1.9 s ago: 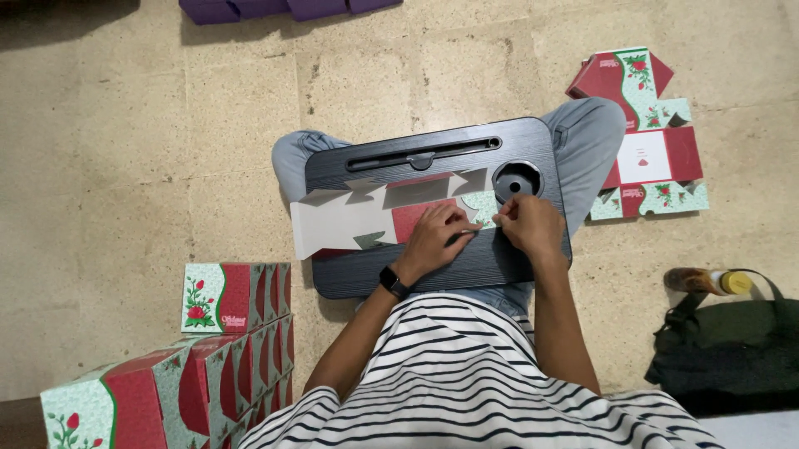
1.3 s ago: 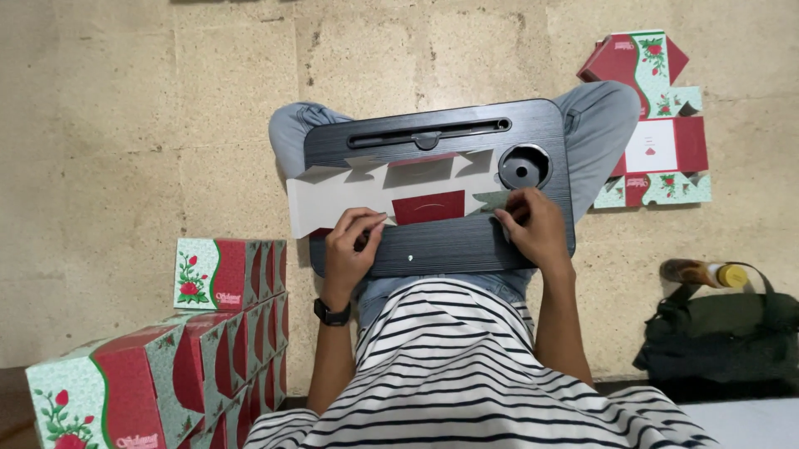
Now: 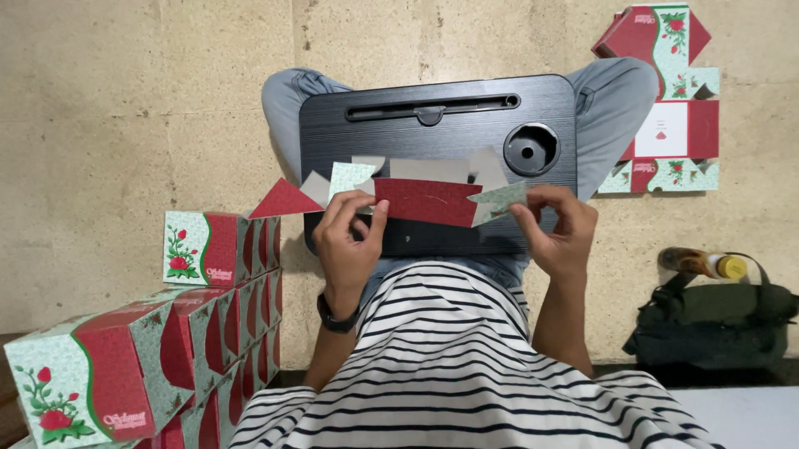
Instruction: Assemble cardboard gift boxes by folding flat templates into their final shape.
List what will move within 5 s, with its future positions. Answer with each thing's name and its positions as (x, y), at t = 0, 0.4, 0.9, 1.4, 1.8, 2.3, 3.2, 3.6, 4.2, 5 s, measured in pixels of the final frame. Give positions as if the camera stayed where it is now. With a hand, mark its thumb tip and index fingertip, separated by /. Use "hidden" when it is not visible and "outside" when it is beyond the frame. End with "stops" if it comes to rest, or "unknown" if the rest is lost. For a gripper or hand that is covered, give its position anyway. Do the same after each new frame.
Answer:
left hand: (386, 204)/(377, 200) (417, 217)/(388, 167) (436, 233)/(427, 183) (434, 235)/(416, 176) (435, 236)/(418, 186) (435, 238)/(420, 177) (438, 237)/(424, 178) (438, 237)/(424, 178) (437, 238)/(423, 177) (384, 187)/(367, 156)
right hand: (511, 203)/(525, 194) (504, 188)/(513, 171) (492, 190)/(496, 176) (490, 192)/(493, 177) (489, 189)/(492, 174) (484, 191)/(484, 180) (481, 191)/(480, 178) (481, 191)/(483, 165) (471, 200)/(473, 170) (470, 198)/(466, 181)

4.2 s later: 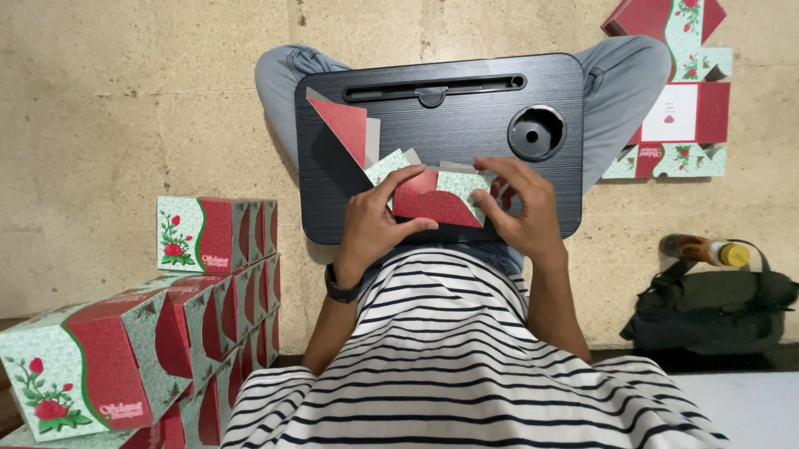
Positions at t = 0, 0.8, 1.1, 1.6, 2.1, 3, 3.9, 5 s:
red and green floral cardboard gift box: (422, 192) (412, 187) (410, 184) (419, 194) (426, 198) (436, 199) (439, 199) (443, 184)
left hand: (438, 228)/(424, 164) (383, 175)/(364, 142) (359, 179)/(341, 147) (407, 189)/(388, 158) (421, 197)/(409, 168) (449, 240)/(439, 179) (438, 236)/(448, 176) (415, 214)/(401, 169)
right hand: (474, 189)/(476, 157) (473, 187)/(469, 169) (475, 185)/(472, 166) (468, 189)/(463, 174) (467, 192)/(460, 177) (466, 191)/(462, 173) (463, 193)/(459, 175) (508, 193)/(511, 157)

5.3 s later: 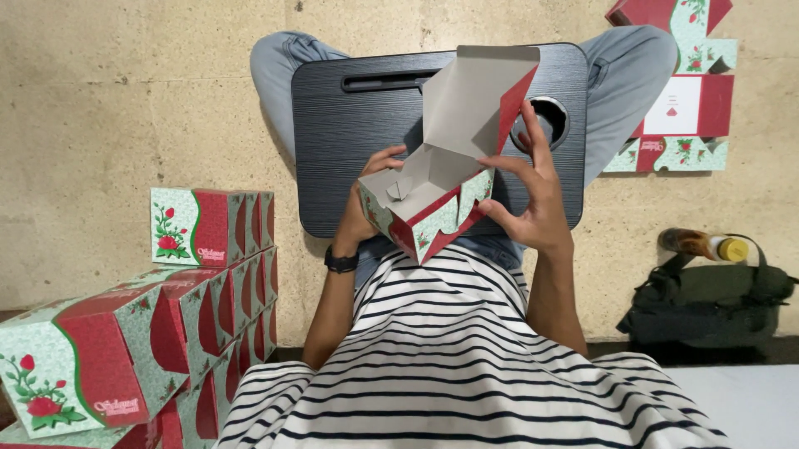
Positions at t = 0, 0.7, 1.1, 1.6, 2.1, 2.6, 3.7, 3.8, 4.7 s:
red and green floral cardboard gift box: (442, 178) (462, 172) (448, 190) (453, 186) (449, 190) (442, 192) (435, 200) stops
left hand: (413, 207)/(403, 164) (346, 166)/(346, 145) (441, 234)/(444, 213) (427, 206)/(444, 200) (429, 205)/(445, 183) (426, 203)/(431, 172) (415, 189)/(419, 185) (420, 204)/(416, 185) (425, 212)/(409, 177)
right hand: (476, 203)/(481, 159) (481, 187)/(494, 187) (454, 210)/(471, 205) (465, 185)/(477, 182) (458, 185)/(465, 175) (452, 195)/(453, 182) (435, 260)/(434, 193) (439, 256)/(437, 194) (452, 251)/(445, 194)

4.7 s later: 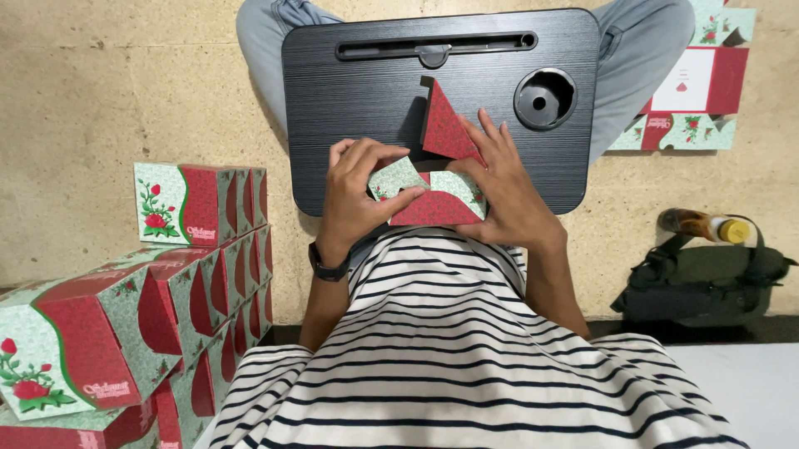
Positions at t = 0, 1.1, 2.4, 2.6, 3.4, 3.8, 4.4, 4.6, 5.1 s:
red and green floral cardboard gift box: (437, 177) (437, 175) (438, 176) (438, 177) (438, 176) (440, 177) (430, 163) (422, 155) (420, 110)
left hand: (426, 192)/(409, 154) (417, 181)/(417, 153) (417, 168)/(427, 160) (421, 170)/(427, 163) (421, 167)/(418, 151) (440, 184)/(438, 176) (371, 149)/(383, 123) (383, 171)/(373, 131) (409, 163)/(371, 112)
right hand: (453, 232)/(446, 173) (450, 225)/(446, 169) (451, 223)/(446, 172) (452, 224)/(445, 172) (450, 221)/(445, 169) (449, 222)/(445, 170) (471, 193)/(453, 164) (460, 195)/(449, 154) (459, 176)/(464, 131)

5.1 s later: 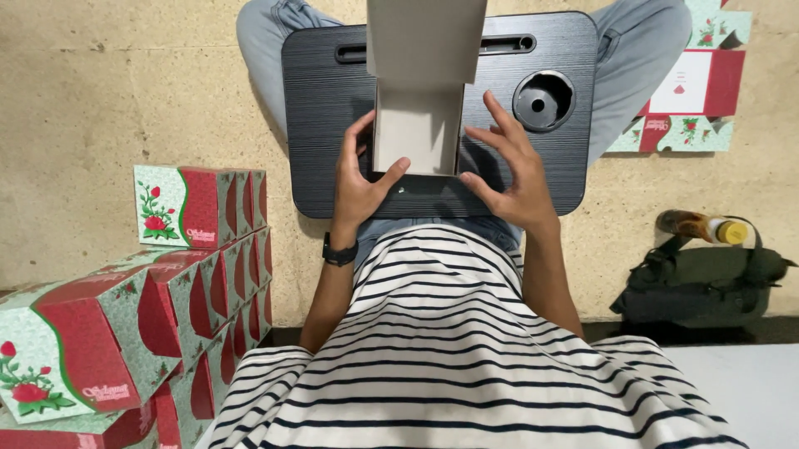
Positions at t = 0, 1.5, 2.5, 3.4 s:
red and green floral cardboard gift box: (419, 110) (429, 130) (435, 118) (433, 116)
left hand: (409, 163)/(371, 112) (379, 170)/(382, 128) (383, 127)/(389, 92) (383, 139)/(393, 107)
right hand: (458, 175)/(464, 130) (464, 185)/(473, 122) (487, 119)/(487, 86) (477, 130)/(477, 99)

